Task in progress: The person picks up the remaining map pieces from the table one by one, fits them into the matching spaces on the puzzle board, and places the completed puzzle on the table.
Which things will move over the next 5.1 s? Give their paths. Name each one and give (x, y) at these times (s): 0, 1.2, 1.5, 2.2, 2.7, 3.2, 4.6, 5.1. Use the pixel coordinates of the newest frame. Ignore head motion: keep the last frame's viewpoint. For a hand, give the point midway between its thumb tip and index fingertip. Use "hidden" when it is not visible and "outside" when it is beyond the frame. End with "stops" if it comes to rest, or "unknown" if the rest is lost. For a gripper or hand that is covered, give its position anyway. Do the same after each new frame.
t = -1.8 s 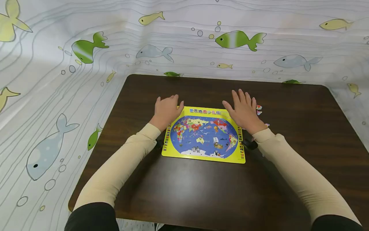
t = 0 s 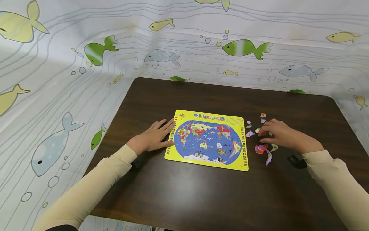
red map piece: (261, 149) (260, 149) (258, 144) (227, 129) stops
right hand: (260, 141) (259, 152) (257, 146) (228, 126) (221, 125) (220, 125) (240, 114) (252, 122)

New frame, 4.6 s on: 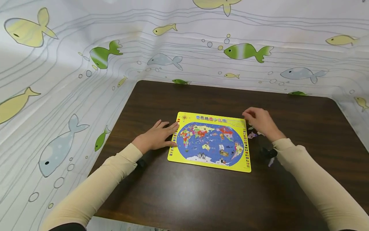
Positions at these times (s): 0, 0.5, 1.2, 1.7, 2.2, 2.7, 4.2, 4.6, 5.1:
tiny lilac map piece: (251, 124) (251, 124) (250, 122) (228, 120) (220, 127) stops
right hand: (242, 116) (254, 124) (248, 125) (226, 122) (218, 128) (215, 130) (216, 130) (223, 122) (261, 122)

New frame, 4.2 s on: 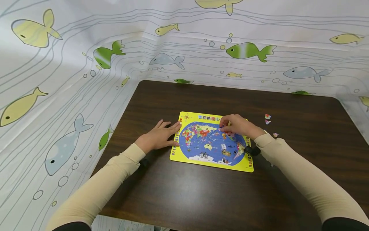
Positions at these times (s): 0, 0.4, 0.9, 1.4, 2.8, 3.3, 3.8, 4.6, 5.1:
right hand: (218, 130) (225, 122) (263, 122) (253, 139) (255, 134) stops

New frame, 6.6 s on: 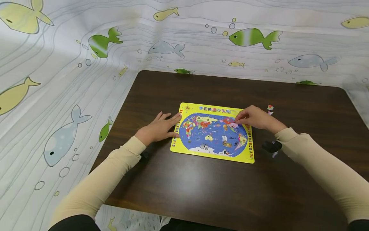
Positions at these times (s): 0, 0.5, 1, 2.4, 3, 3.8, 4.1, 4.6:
right hand: (234, 124) (233, 125) (231, 127) (228, 128) (228, 126) (268, 114) (258, 119) (257, 119)

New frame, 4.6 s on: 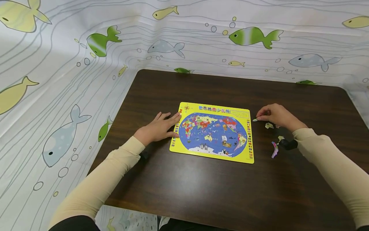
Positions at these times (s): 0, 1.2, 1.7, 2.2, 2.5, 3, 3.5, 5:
small pale green map piece: (255, 119) (255, 119) (256, 119) (237, 127) (234, 129) (233, 129) stops
right hand: (257, 119) (258, 120) (258, 118) (238, 126) (234, 128) (233, 131) (234, 132) (255, 112)

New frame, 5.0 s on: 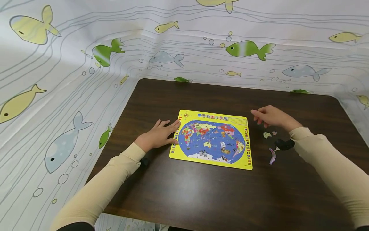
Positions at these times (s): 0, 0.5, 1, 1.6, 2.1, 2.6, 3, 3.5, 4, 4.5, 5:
pale yellow Australia map piece: (267, 135) (267, 134) (266, 133) (261, 131) (234, 139) (212, 142) (208, 143) stops
right hand: (252, 119) (268, 132) (265, 134) (260, 130) (234, 138) (213, 141) (207, 142) (207, 143) (217, 136) (252, 133) (268, 146)

